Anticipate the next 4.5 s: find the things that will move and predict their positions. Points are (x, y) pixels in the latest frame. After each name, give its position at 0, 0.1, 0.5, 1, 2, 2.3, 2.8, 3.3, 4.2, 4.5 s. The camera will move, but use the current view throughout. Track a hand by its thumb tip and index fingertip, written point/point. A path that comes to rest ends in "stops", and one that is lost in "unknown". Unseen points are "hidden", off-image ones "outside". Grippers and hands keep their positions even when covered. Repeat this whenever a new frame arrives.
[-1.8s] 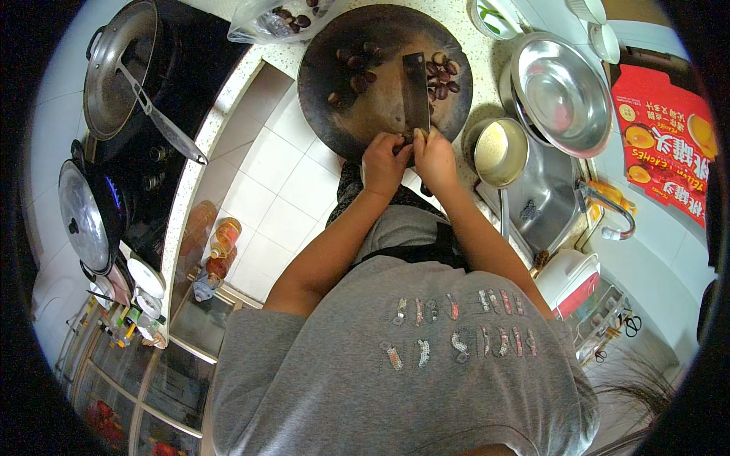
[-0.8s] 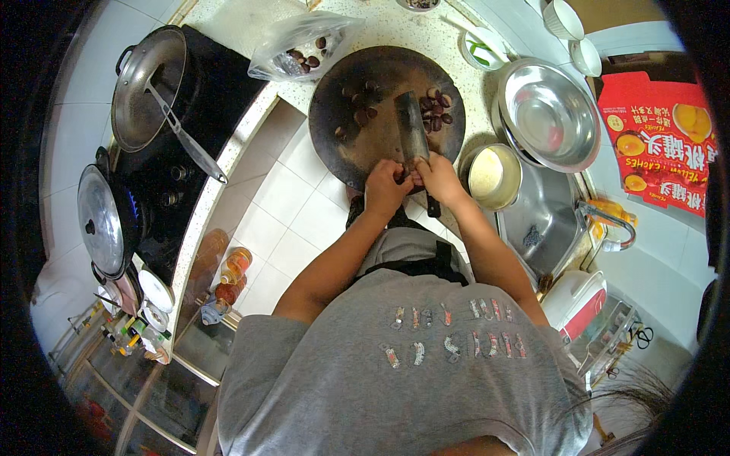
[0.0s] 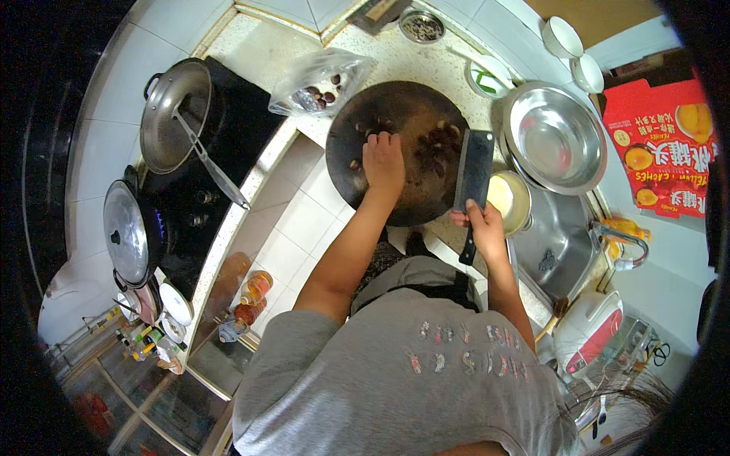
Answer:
cleaver with black handle: (473, 182) (474, 184) (460, 180) (434, 171) (417, 169) (420, 168) (426, 170) (437, 168) (436, 166) (429, 166)
brown chestnut: hidden hidden (402, 154) (409, 196) (413, 199) (416, 198) stops
left hand: (394, 151)/(395, 142) (384, 149)/(385, 141) (404, 163)/(402, 157) (417, 201)/(408, 192) (415, 203)/(410, 199) (420, 204)/(412, 201) (422, 207)/(413, 200) (420, 205)/(413, 197) stops
right hand: (469, 201)/(463, 205) (469, 203)/(463, 206) (459, 203)/(453, 203) (435, 200)/(438, 205) (420, 195)/(427, 196) (423, 192)/(430, 193) (431, 197)/(430, 193) (433, 192)/(436, 196) (432, 191)/(434, 193) (427, 193)/(433, 195)

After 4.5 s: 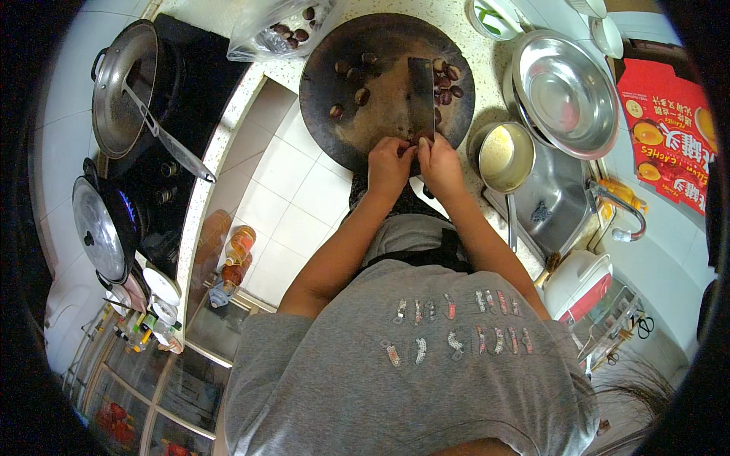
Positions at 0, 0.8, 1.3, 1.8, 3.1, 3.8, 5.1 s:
cleaver with black handle: (422, 109) (407, 105) (461, 107) (460, 127) (418, 112) (406, 112) (427, 114)
brown chestnut: (411, 144) (407, 145) (403, 129) hidden hidden hidden hidden
brown chestnut: (362, 97) (362, 97) (362, 97) hidden (401, 153) stops
left hand: (412, 148)/(405, 146) (411, 151)/(405, 149) (407, 129)/(403, 130) (363, 98)/(364, 87) (410, 158)/(392, 152) (407, 155)/(394, 153) (405, 159)/(396, 150)
right hand: (421, 141)/(427, 142) (411, 134)/(418, 136) (455, 132)/(449, 135) (455, 149)/(447, 147) (419, 140)/(423, 147) (408, 142)/(416, 143) (423, 142)/(419, 140)

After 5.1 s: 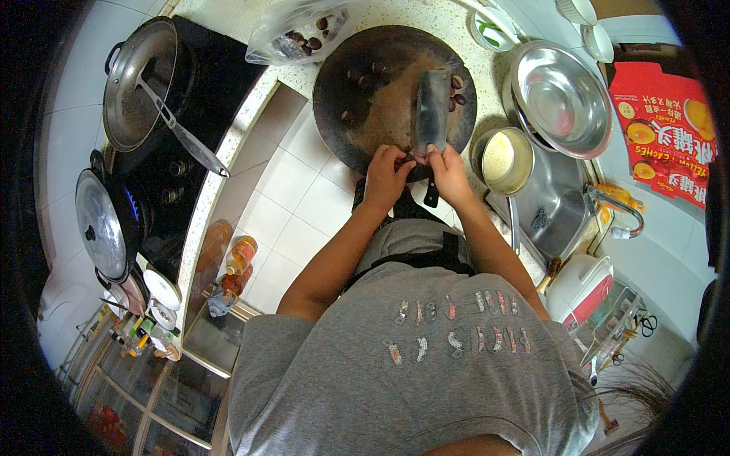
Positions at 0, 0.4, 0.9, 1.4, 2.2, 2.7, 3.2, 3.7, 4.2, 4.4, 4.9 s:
cleaver with black handle: (431, 121) (429, 121) (429, 121) (421, 122) (411, 118) (475, 104) (480, 138) (473, 140) (433, 123) (418, 117) (415, 114)
brown chestnut: (407, 158) (411, 156) (410, 153) (408, 154) (403, 155) (399, 133) hidden hidden hidden hidden hidden
brown chestnut: (365, 81) (365, 81) (365, 81) (365, 81) (365, 81) (365, 81) (379, 103) (393, 126) (407, 149) stops
left hand: (410, 164)/(402, 156) (414, 162)/(404, 157) (415, 161)/(403, 157) (411, 161)/(403, 155) (411, 160)/(403, 155) (400, 137)/(393, 135) (389, 97)/(389, 90) (381, 105)/(376, 97) (410, 156)/(400, 145) stops
right hand: (428, 147)/(424, 146) (428, 148)/(427, 147) (427, 149)/(426, 146) (422, 150)/(426, 151) (413, 144)/(419, 145) (472, 123)/(466, 131) (475, 157)/(467, 158) (469, 157)/(461, 157) (433, 148)/(437, 152) (421, 143)/(427, 146) (420, 140)/(426, 143)

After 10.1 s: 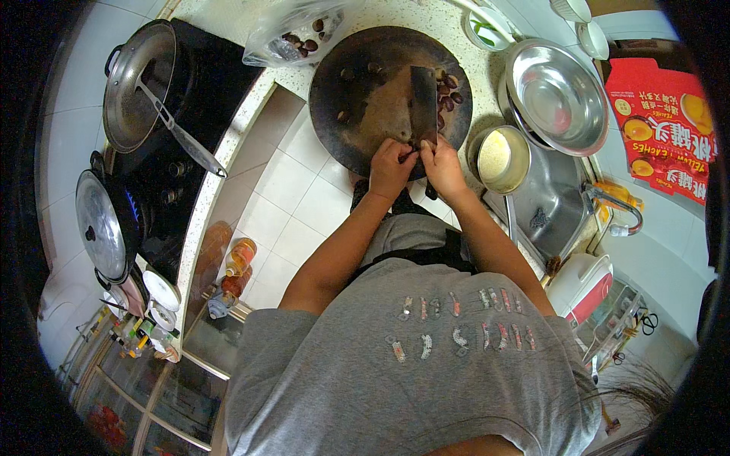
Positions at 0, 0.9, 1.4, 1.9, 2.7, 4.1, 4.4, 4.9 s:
cleaver with black handle: (424, 115) (417, 116) (418, 114) (462, 119) (414, 129) (408, 132) (407, 136) (410, 141)
clear plastic bag of chestnuts: (295, 36) (295, 36) (295, 36) (295, 36) (295, 36) (297, 14) (292, 26) (296, 27)
brown chestnut: (412, 146) (410, 149) (412, 151) (403, 119) hidden hidden hidden hidden
brown chestnut: (342, 115) (342, 115) (342, 115) (342, 115) (372, 124) stops
left hand: (414, 156)/(407, 151) (413, 158)/(407, 154) (414, 158)/(406, 152) (409, 124)/(403, 118) (373, 130)/(371, 118) (299, 38)/(313, 22) (297, 32)/(297, 17) (329, 33)/(301, 3)
right hand: (424, 143)/(426, 143) (417, 143)/(424, 143) (417, 139)/(423, 137) (454, 140)/(447, 141) (423, 155)/(427, 153) (417, 161)/(421, 164) (414, 164)/(418, 166) (413, 170)/(419, 174)

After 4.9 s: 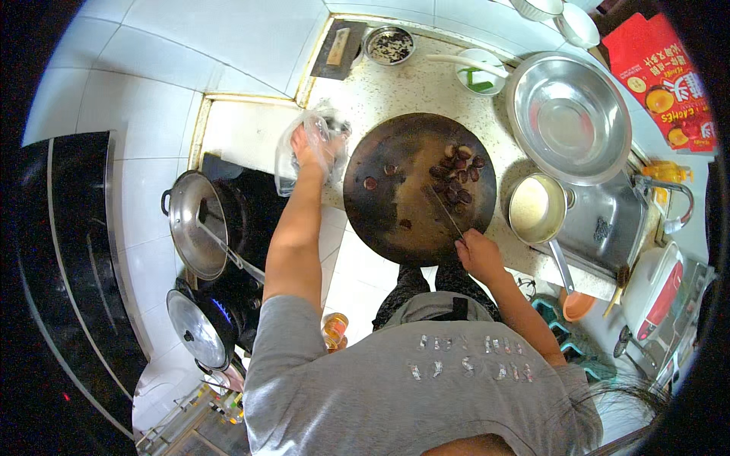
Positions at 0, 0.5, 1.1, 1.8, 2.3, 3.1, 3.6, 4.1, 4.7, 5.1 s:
handful of chestnuts: hidden hidden hidden hidden hidden hidden hidden (323, 147) (370, 171) (390, 145)
left hand: (344, 137)/(307, 116) (334, 124)/(312, 127) (337, 133)/(330, 125) (343, 134)/(332, 123) (340, 142)/(328, 126) (344, 137)/(334, 127) (338, 134)/(332, 127) (323, 127)/(321, 123) (377, 169)/(369, 160) (398, 154)/(395, 143)

